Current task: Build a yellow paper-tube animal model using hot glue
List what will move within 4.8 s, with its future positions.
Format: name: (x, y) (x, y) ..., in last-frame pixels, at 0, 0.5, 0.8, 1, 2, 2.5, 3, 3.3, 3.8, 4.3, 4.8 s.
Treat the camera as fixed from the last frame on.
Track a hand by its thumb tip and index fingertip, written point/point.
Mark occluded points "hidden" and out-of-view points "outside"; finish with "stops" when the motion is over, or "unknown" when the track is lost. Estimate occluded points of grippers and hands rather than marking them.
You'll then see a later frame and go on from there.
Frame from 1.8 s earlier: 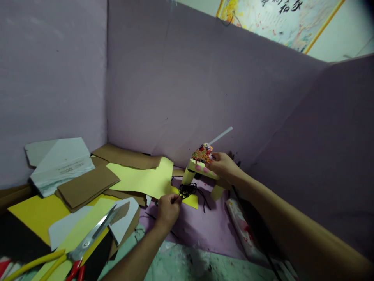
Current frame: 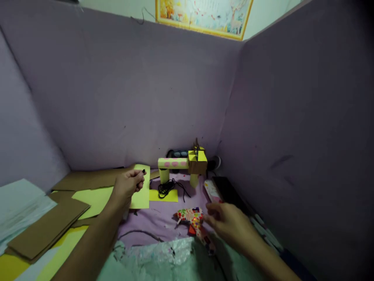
short black yarn piece: (144, 172) (154, 152) (158, 153) (157, 151) (160, 150) (154, 148) (156, 149) (156, 152) (155, 157) (162, 154) (161, 158)
left hand: (148, 174)/(145, 177) (155, 153)/(153, 156) (157, 154)/(157, 156) (157, 153)/(156, 156) (157, 152)/(160, 151) (151, 147)/(154, 151) (154, 150)/(156, 154) (155, 153)/(155, 155) (154, 157)/(152, 157) (161, 150)/(160, 154) (161, 155)/(160, 157)
right hand: (203, 215)/(204, 217) (166, 151)/(164, 150) (161, 153)/(158, 152) (156, 153)/(158, 152) (161, 150)/(162, 154) (158, 140)/(157, 153) (156, 149)/(160, 154) (158, 152)/(160, 157) (158, 155)/(156, 158) (164, 154)/(163, 155) (166, 159)/(163, 159)

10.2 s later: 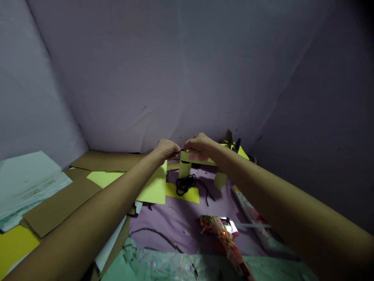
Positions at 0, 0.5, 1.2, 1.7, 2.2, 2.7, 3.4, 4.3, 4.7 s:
left hand: (184, 146)/(182, 147) (183, 146)/(181, 147) (170, 139)/(168, 141) (166, 138)/(165, 141) (174, 142)/(172, 144) (176, 151)/(176, 145) (177, 150)/(181, 147) (181, 145)/(180, 148) (183, 145)/(180, 150)
right hand: (185, 150)/(187, 150) (186, 150)/(186, 150) (186, 143)/(187, 144) (194, 139)/(189, 134) (222, 184)/(221, 188) (187, 146)/(183, 148) stops

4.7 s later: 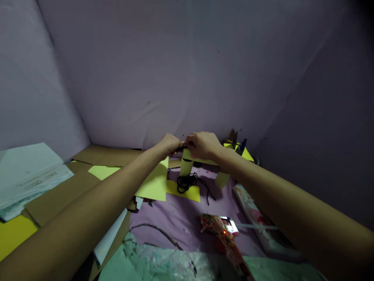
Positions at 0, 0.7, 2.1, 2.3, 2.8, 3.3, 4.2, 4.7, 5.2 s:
floral hot glue gun: (223, 229) (223, 229) (223, 229) (223, 229) (238, 206) (207, 138) (206, 139) (199, 138) (199, 138)
left hand: (185, 143)/(183, 148) (186, 145)/(183, 148) (185, 142)/(183, 147) (187, 147)/(185, 148) (186, 146)/(184, 149) (188, 150)/(186, 151) stops
right hand: (190, 146)/(188, 146) (193, 149)/(189, 148) outside outside/(240, 274) (235, 247)/(232, 232) (210, 153)/(210, 149) (204, 152)/(202, 145) (202, 152)/(200, 149) (200, 152)/(200, 150)

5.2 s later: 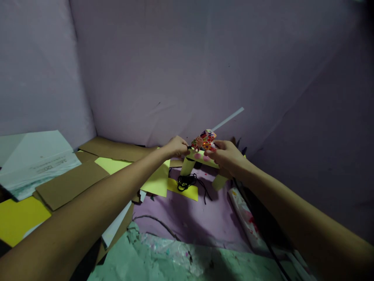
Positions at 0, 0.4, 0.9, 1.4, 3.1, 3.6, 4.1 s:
floral hot glue gun: (206, 141) (212, 139) (234, 206) (233, 234) (239, 261) stops
white card scrap: (115, 219) (115, 219) (115, 219) (115, 219) (115, 219) (52, 231) (89, 212)
right hand: (204, 154)/(204, 152) (209, 150)/(210, 147) (233, 217)/(229, 221) (231, 251)/(231, 258) unknown

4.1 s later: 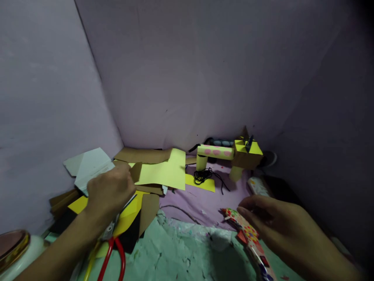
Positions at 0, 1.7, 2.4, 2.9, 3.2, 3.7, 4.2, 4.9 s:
floral hot glue gun: (247, 230) (252, 176) (212, 134) (209, 136) (209, 136) (209, 137) (211, 136) (214, 135)
white card scrap: (129, 201) (100, 214) (100, 214) (100, 214) (100, 214) (100, 214) hidden hidden
left hand: (128, 173)/(129, 175) (195, 142)/(195, 140) (199, 146)/(198, 144) (199, 144)/(197, 145) (199, 144)/(197, 145) (198, 144)/(197, 145) (197, 151)/(201, 138) (199, 151)/(203, 145)
right hand: (236, 210)/(239, 215) (248, 201)/(247, 189) (217, 140)/(223, 148) (214, 142)/(219, 150) (213, 142)/(220, 149) (214, 143)/(220, 149) (214, 143)/(221, 149) (216, 142)/(224, 149)

